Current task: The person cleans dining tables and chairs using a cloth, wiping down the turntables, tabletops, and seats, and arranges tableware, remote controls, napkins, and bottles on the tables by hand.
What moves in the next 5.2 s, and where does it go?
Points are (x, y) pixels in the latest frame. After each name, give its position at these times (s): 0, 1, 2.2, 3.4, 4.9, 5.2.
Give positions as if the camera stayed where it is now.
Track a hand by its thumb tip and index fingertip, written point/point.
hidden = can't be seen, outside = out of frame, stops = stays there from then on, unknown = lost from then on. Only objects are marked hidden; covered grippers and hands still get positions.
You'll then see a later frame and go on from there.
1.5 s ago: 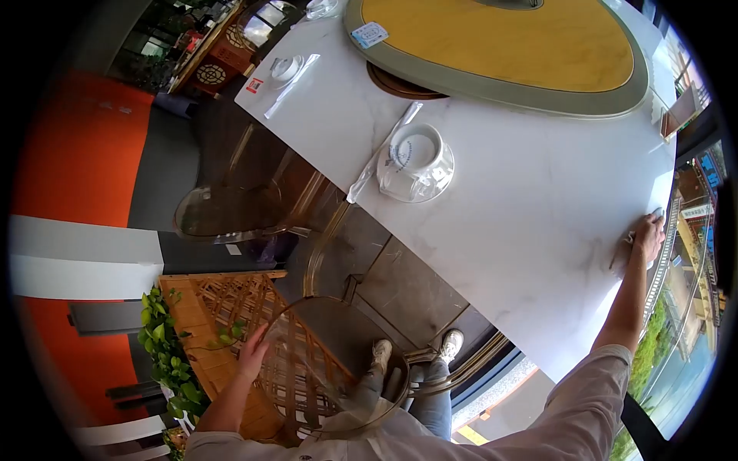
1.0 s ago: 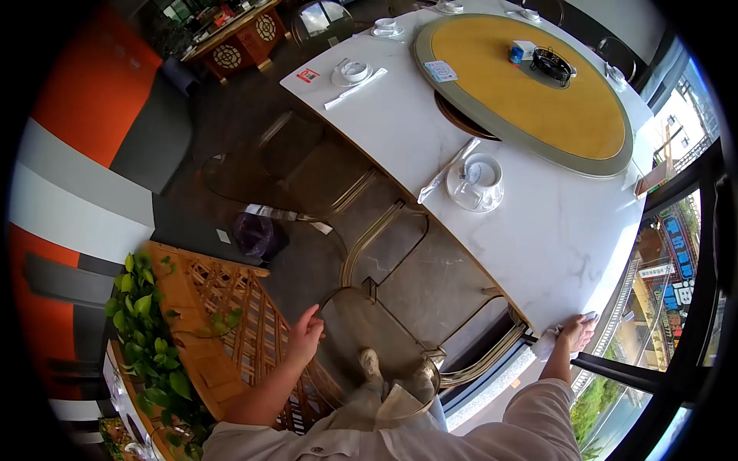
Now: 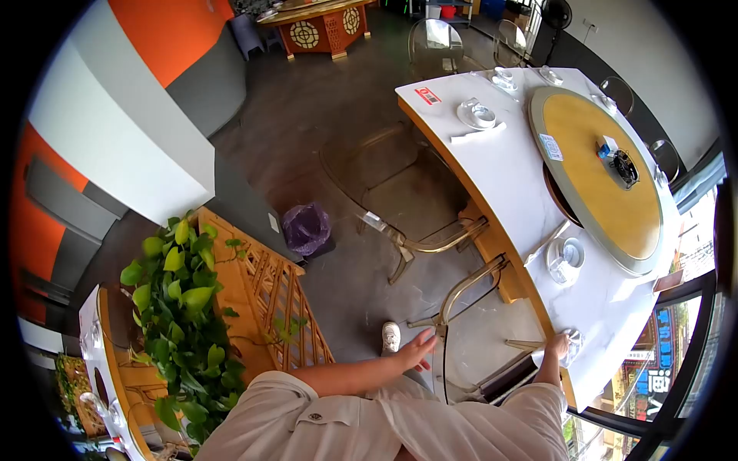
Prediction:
white cleaning cloth: (568, 345) (438, 230) (319, 111) (282, 55) (329, 19) (328, 20)
left hand: (433, 336)/(426, 327) (330, 143)/(337, 153) (306, 72)/(307, 71) (264, 35)/(262, 36) (312, 1)/(310, 1) (318, 1)/outside
right hand: (561, 336)/(563, 337) (433, 183)/(433, 186) (311, 71)/(314, 70) (287, 33)/(289, 35) (323, 4)/(328, 3) outside

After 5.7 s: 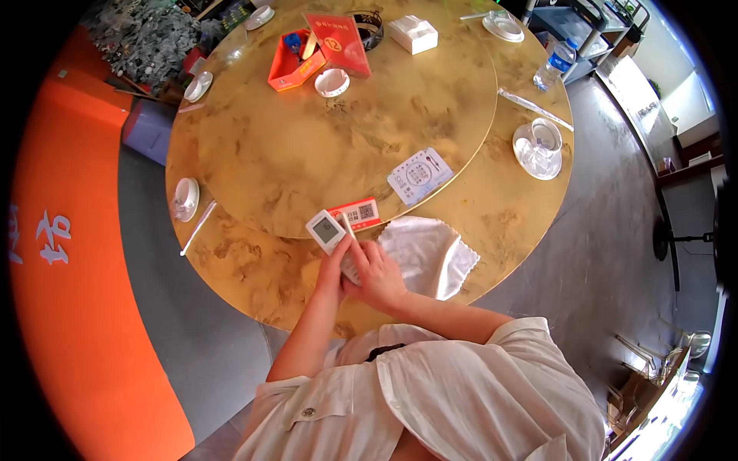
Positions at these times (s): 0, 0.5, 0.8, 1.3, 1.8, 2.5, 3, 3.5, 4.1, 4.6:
white cleaning cloth: (429, 256) (437, 257) (460, 178) (465, 113) (426, 117) (460, 133) (367, 157) (373, 173) (386, 171) (386, 171)
small white remote control: (343, 245) (315, 267) (289, 259) (293, 238) (290, 237) (289, 235) (315, 227) (277, 231) (292, 229) (291, 248)
large white remote control: (337, 245) (308, 279) (285, 271) (286, 249) (284, 248) (283, 247) (310, 241) (271, 242) (285, 241) (286, 260)
white napkin pack: (413, 35) (413, 35) (413, 35) (413, 35) (413, 35) (413, 35) (413, 35) (413, 35) (413, 35) (382, 85)
round golden marbled turntable: (348, 115) (348, 115) (348, 115) (348, 115) (328, 117) (325, 115) (321, 104) (336, 102) (319, 106) (311, 106)
left hand: (345, 237)/(346, 228) (308, 274)/(320, 268) (286, 267)/(293, 254) (293, 246)/(292, 232) (288, 245)/(287, 225) (287, 244)/(285, 230) (317, 241)/(315, 230) (279, 241)/(274, 228) (292, 239)/(287, 228) (296, 256)/(290, 242)
right hand: (347, 279)/(355, 237) (409, 258)/(408, 246) (442, 181)/(440, 180) (422, 110)/(432, 94) (401, 129)/(405, 116) (431, 144)/(439, 127) (353, 166)/(344, 152) (353, 194)/(351, 172) (368, 163)/(381, 142) (365, 109)/(377, 80)

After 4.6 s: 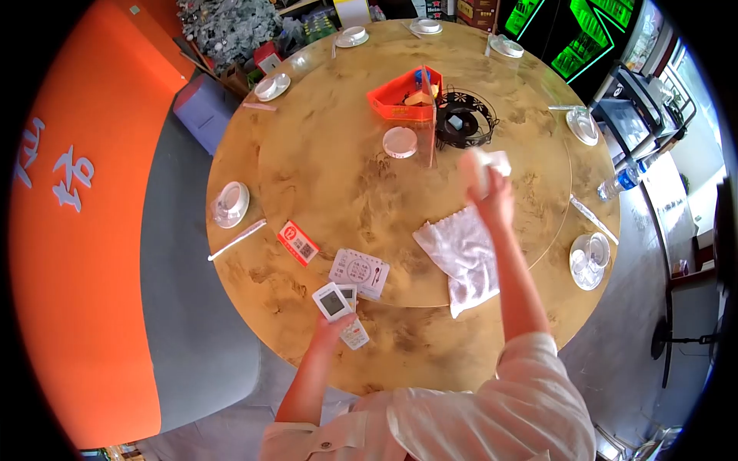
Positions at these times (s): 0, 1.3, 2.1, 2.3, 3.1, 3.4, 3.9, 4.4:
white cleaning cloth: (461, 256) (523, 207) (538, 229) (499, 250) (530, 203) (482, 269) (546, 226) (473, 260)
small white remote control: (348, 304) (372, 281) (411, 304) (396, 297) (328, 266) (344, 258) (376, 281) (369, 274)
large white remote control: (340, 315) (368, 298) (397, 316) (385, 308) (320, 277) (336, 268) (371, 295) (360, 287)
white napkin pack: (484, 171) (457, 61) stops
round golden marbled turntable: (413, 168) (430, 165) (429, 168) (437, 168) (428, 175) (441, 171) stops
left hand: (354, 315)/(350, 299) (379, 296)/(369, 283) (409, 320)/(400, 282) (399, 315)/(388, 279) (331, 280)/(324, 262) (349, 271)/(345, 260) (383, 296)/(376, 286) (369, 287)/(363, 276)
right hand: (466, 192)/(485, 166) (502, 196)/(510, 179) (513, 217)/(524, 198) (462, 255)/(472, 229) (519, 184)/(524, 170) (451, 280)/(451, 255) (537, 215)/(543, 198) (444, 266)/(442, 242)

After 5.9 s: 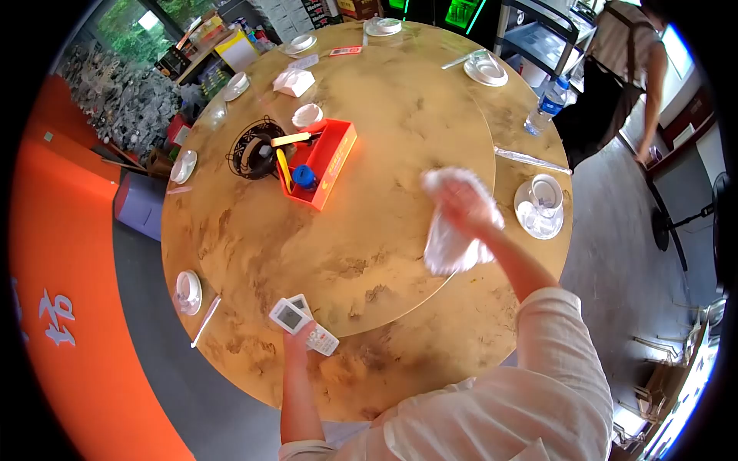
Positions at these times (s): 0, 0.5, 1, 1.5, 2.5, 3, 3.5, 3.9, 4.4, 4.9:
white cleaning cloth: (459, 221) (434, 255) (393, 173) (460, 181) (377, 174) (432, 152) (456, 207) (471, 197) (459, 183) (452, 186)
small white remote control: (302, 312) (321, 314) (309, 311) (299, 308) (308, 307) (269, 298) (341, 306) (301, 301) (313, 301) (313, 303)
large white remote control: (303, 326) (316, 328) (300, 324) (296, 321) (307, 319) (272, 311) (338, 320) (302, 314) stops
white napkin pack: (294, 82) (294, 82) (294, 82) (294, 82) (294, 82) (294, 82) (294, 82) (294, 82) (294, 82) (400, 105)
left hand: (314, 323)/(304, 313) (320, 327)/(310, 314) (314, 325)/(305, 312) (305, 320)/(296, 310) (316, 320)/(305, 302) (277, 309)/(266, 296) (347, 322)/(337, 305) (311, 312)/(304, 302) (320, 312)/(313, 303) (320, 314)/(311, 303)
right hand: (442, 212)/(435, 193) (414, 257)/(409, 234) (366, 167)/(377, 146) (449, 176)/(450, 158) (365, 169)/(362, 158) (423, 147)/(427, 131) (453, 200)/(445, 184) (464, 191)/(464, 171) (454, 155)/(455, 134) (408, 120)/(405, 97)

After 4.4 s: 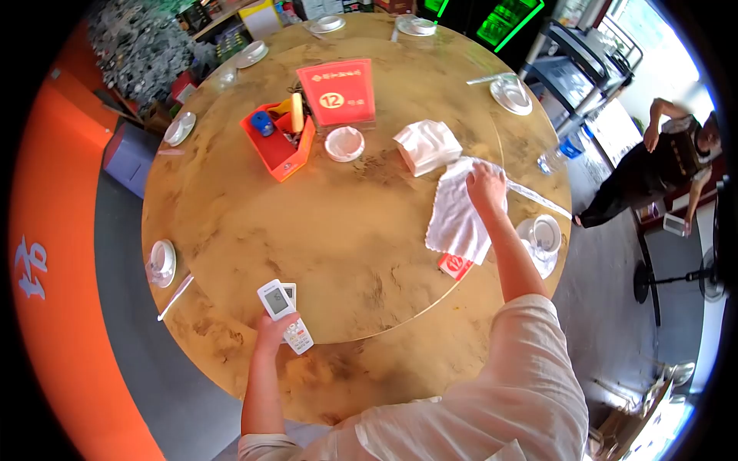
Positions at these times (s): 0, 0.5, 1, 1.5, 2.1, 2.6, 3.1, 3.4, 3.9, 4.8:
white cleaning cloth: (464, 210) (456, 211) (456, 211) (399, 151) (367, 269) (449, 234) (449, 234) (454, 235) (412, 291) (419, 334)
small white remote control: (289, 301) (289, 303) (290, 303) (291, 302) (288, 300) (304, 275) (324, 261) (322, 267) (308, 270) (308, 270)
large white remote control: (285, 316) (284, 319) (284, 321) (285, 319) (284, 316) (300, 289) (352, 253) (340, 264) stops
white napkin pack: (428, 146) (415, 113) (409, 102) stops
left hand: (295, 314)/(289, 303) (295, 316)/(288, 303) (295, 318)/(286, 303) (295, 317)/(290, 306) (292, 317)/(288, 307) (309, 288)/(301, 272) (320, 254)/(315, 258) (321, 266)/(304, 255) (319, 322)/(299, 303) (312, 342)/(296, 326)
right hand: (464, 178)/(469, 157) (424, 131)/(426, 106) (444, 155)/(462, 134) (380, 140)/(384, 125) (369, 256)/(360, 239) (303, 325)/(309, 281) (351, 277)/(362, 247) (407, 231)/(424, 205) (394, 289)/(399, 265) (393, 352)/(392, 336)

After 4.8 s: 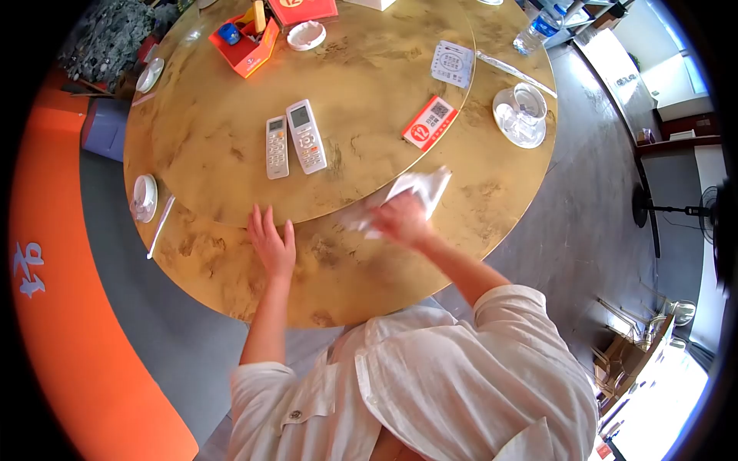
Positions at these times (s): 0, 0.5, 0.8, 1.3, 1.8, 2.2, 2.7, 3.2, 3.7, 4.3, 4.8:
white cleaning cloth: (404, 202) (474, 135) (400, 210) (339, 293) (326, 276) (310, 270) (218, 257) (206, 236) (167, 267) (189, 289) (384, 288)
wrapped chopsticks: (161, 226) (161, 226) (161, 226) (161, 226) (161, 226) (161, 226) (161, 226) (160, 226) (152, 295) (158, 268) (166, 253)
left hand: (289, 223)/(270, 207) (300, 283)/(281, 269) (302, 283)/(283, 268) (265, 316)/(253, 303) (267, 326)/(253, 316) (265, 342)/(253, 336) (194, 313)/(188, 305) (157, 238)/(153, 235) (160, 312)/(162, 312) (165, 285)/(165, 282) (173, 265)/(167, 259)
right hand: (378, 227)/(375, 208) (454, 134)/(457, 117) (375, 204)/(380, 183) (346, 300)/(334, 284) (311, 284)/(306, 264) (303, 279)/(291, 261) (222, 264)/(215, 246) (200, 232)/(199, 214) (174, 275)/(165, 262) (199, 298)/(189, 285) (361, 281)/(377, 272)

